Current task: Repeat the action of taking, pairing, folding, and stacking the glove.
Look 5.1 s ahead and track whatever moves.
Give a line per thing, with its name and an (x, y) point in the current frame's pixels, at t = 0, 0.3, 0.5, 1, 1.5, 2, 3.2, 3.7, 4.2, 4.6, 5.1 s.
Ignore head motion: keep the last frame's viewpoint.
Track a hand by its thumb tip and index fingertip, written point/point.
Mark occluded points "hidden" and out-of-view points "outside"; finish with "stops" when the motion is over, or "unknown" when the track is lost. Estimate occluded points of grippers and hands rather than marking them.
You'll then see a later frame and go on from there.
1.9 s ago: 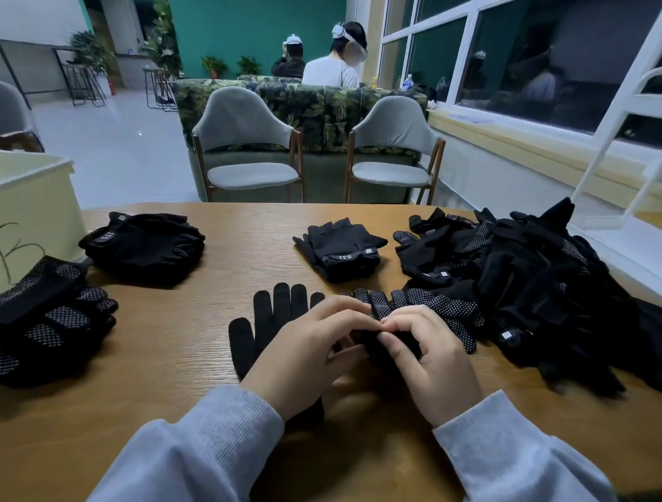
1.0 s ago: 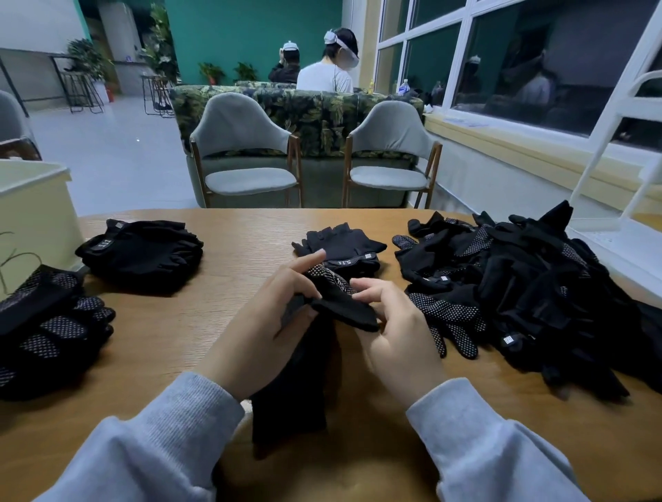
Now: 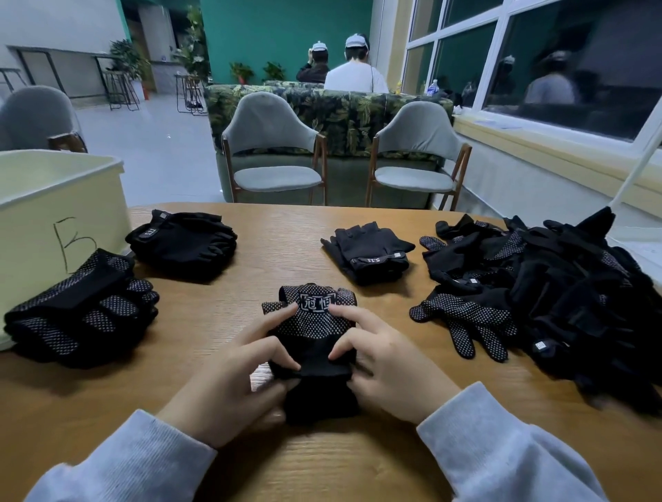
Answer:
black dotted knit glove with white logo: (314, 329) (317, 344) (319, 349) (319, 350) (321, 346) (320, 350) (320, 352) (317, 350) (319, 351) (320, 349) (324, 347)
left hand: (294, 381)/(296, 374) (294, 407)/(299, 403) (296, 422)/(301, 409) (304, 426)/(310, 411) (298, 321)/(312, 296) (315, 300)/(324, 285) (300, 303)/(292, 279) (298, 307)/(298, 288) (278, 314)/(279, 307) (277, 319)/(277, 309) (318, 388)/(314, 372)
right hand: (349, 367)/(330, 357) (352, 384)/(330, 385) (352, 387)/(327, 388) (356, 376)/(347, 390) (349, 302)/(336, 291) (319, 304)/(325, 278) (311, 294)/(309, 289) (306, 303)/(303, 285) (347, 300)/(350, 291) (351, 303)/(346, 300) (353, 305)/(340, 292)

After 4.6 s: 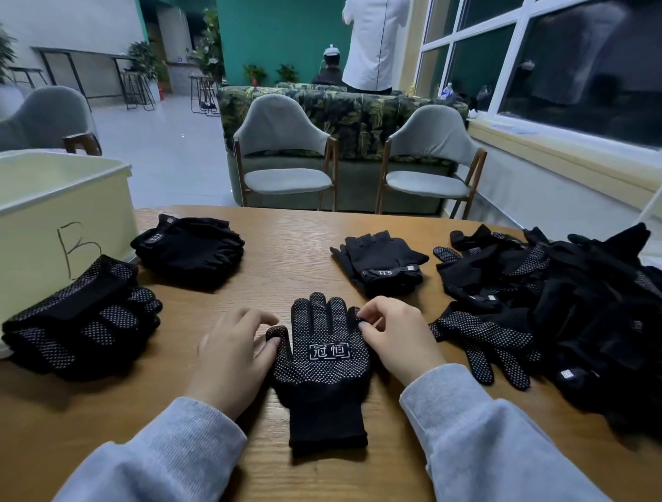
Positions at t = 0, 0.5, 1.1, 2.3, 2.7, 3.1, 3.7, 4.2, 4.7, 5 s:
black dotted knit glove with white logo: (327, 367) (331, 365) (331, 367) (323, 327) (320, 331) (315, 331) (306, 323) (263, 349) (213, 382) (192, 372)
black dotted knit glove: (329, 447) (329, 447) (329, 447) (323, 345) (319, 339) (313, 340) (311, 333) (261, 368) (204, 402) (183, 391)
left hand: (283, 334)/(282, 323) (324, 416)/(320, 395) (316, 457)/(322, 413) (294, 355)/(284, 350) (288, 337)/(298, 333) (294, 336)/(296, 313) (309, 350)/(297, 308) (251, 333)/(242, 298) (177, 372)/(184, 370) (137, 388)/(166, 356)
right hand: (361, 319)/(356, 315) (363, 321)/(349, 306) (366, 405)/(373, 408) (348, 345)/(337, 334) (342, 336)/(335, 316) (335, 352)/(324, 323) (303, 344)/(306, 334) (289, 346)/(287, 322) (215, 356)/(217, 308) (187, 332)/(191, 295)

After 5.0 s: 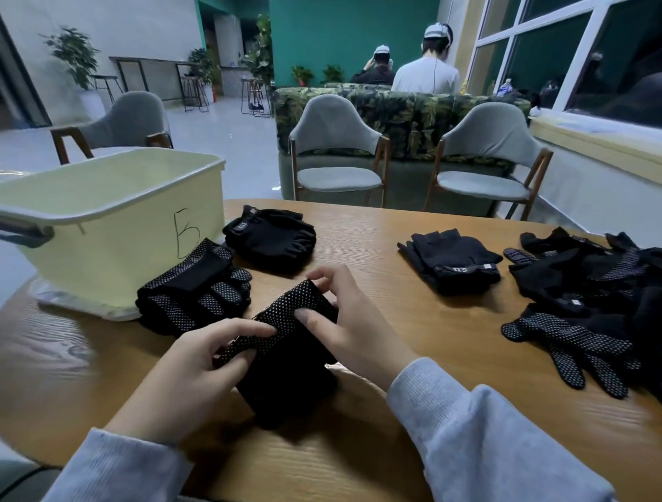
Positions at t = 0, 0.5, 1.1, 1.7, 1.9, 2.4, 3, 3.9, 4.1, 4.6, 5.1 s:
black dotted knit glove with white logo: (284, 347) (235, 293) (194, 277) (209, 270) (219, 268) (198, 275) stops
black dotted knit glove: (287, 360) (237, 301) (196, 282) (214, 275) (223, 274) (198, 277) stops
black dotted knit glove: (571, 337) (571, 337) (571, 337) (571, 337) (571, 337) (571, 337) (571, 337) (538, 336) (532, 340) (462, 345) (435, 337)
left hand: (258, 351)/(284, 325) (198, 300)/(215, 266) (159, 269)/(174, 253) (209, 270)/(197, 249) (210, 261)/(198, 242) (298, 275)/(269, 238) (419, 297)/(378, 258) (445, 329)/(418, 282) (448, 329)/(420, 288) (466, 330)/(458, 306) (431, 320)/(456, 303)
right hand: (294, 308)/(301, 275) (257, 274)/(254, 243) (205, 256)/(207, 230) (215, 276)/(222, 247) (227, 284)/(234, 250) (310, 280)/(311, 254) (451, 294)/(454, 271) (570, 324)/(560, 301) (564, 325)/(556, 297) (491, 321)/(483, 314) (466, 317)/(472, 290)

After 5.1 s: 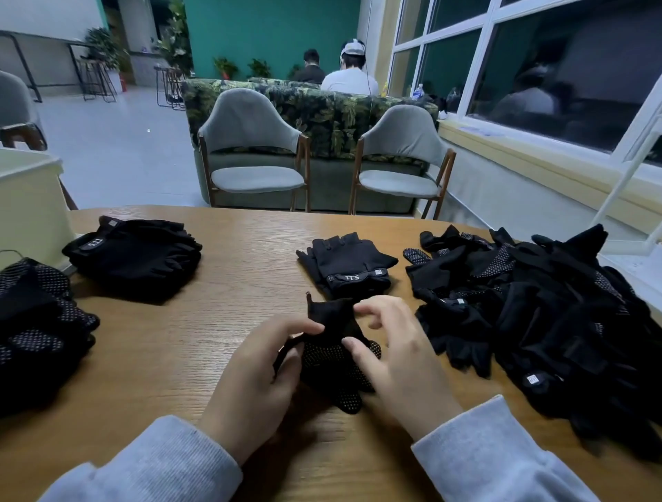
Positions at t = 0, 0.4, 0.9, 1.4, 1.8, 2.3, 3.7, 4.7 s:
black dotted knit glove: (331, 352) (316, 352) (295, 341) (287, 319) (284, 358) (289, 392) (275, 355) (275, 355)
black fingerless glove: (455, 331) (455, 331) (455, 331) (455, 331) (455, 331) (455, 331) (411, 338) (401, 338)
left hand: (302, 347)/(326, 325) (303, 344)/(295, 296) (272, 327)/(279, 299) (274, 354)/(271, 341) (258, 431)/(263, 410) (241, 477)/(278, 468) (339, 382)/(350, 328) (381, 361)/(386, 350)
right hand: (344, 337)/(351, 305) (333, 339)/(333, 320) (308, 327)/(306, 325) (298, 354)/(304, 346) (310, 399)/(309, 399) (326, 407)/(307, 414) (400, 330)/(402, 341) (437, 352)/(406, 341)

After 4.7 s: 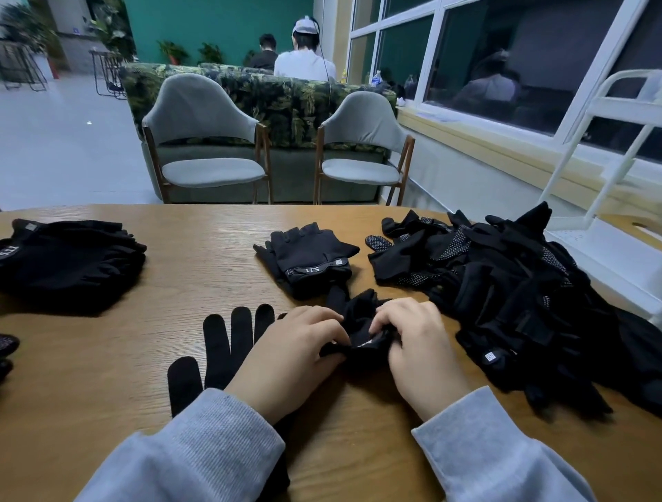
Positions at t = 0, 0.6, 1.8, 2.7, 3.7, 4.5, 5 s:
black fingerless glove: (360, 329) (366, 331) (358, 341) (343, 339) (348, 354) (348, 354) (362, 380)
black fingerless glove with 5.11 label: (309, 255) (309, 255) (309, 255) (308, 253) (337, 269) (344, 325) (344, 326)
left hand: (344, 354)/(349, 342) (354, 357)/(359, 348) (329, 347)/(344, 340) (333, 349)/(322, 305) (319, 326)/(322, 272) (323, 371)/(340, 356) (349, 386)/(343, 359)
right hand: (400, 339)/(368, 331) (394, 317)/(383, 312) (365, 343)/(360, 319) (349, 282)/(330, 249) (366, 290)/(368, 279) (391, 357)/(373, 343) (392, 349)/(366, 315)

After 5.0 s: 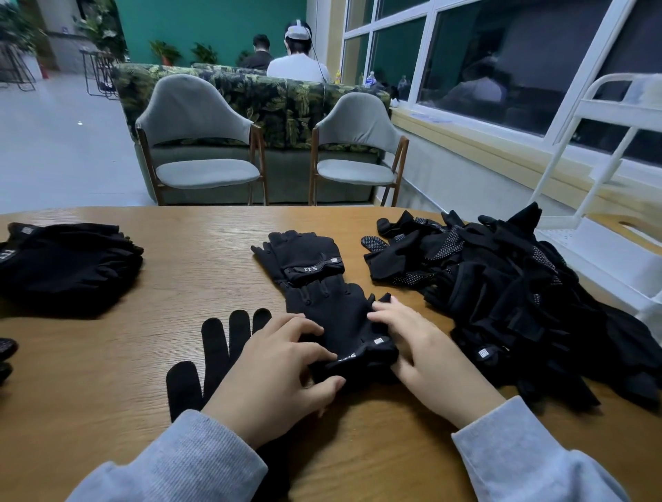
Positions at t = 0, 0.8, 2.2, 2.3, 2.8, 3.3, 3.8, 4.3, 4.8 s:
black fingerless glove: (360, 378) (352, 357) (80, 293) (57, 298) outside (24, 254) (57, 254) (63, 272) (65, 269)
black fingerless glove with 5.11 label: (341, 325) (334, 316) (85, 272) (60, 279) outside (17, 238) (54, 243) (63, 257) (65, 251)
left hand: (347, 383)/(341, 357) (327, 355)/(346, 322) (9, 278)/(73, 247) outside/(43, 228) outside outside (5, 221)/(37, 206) (44, 261)/(52, 232) (57, 250)/(53, 219)
right hand: (389, 347)/(362, 314) (374, 363)/(354, 315) (118, 239)/(111, 224) (76, 242)/(84, 213) (44, 254)/(55, 166) (77, 219)/(45, 215) (92, 220)/(74, 215) (56, 252)/(78, 223) (63, 249)/(91, 217)

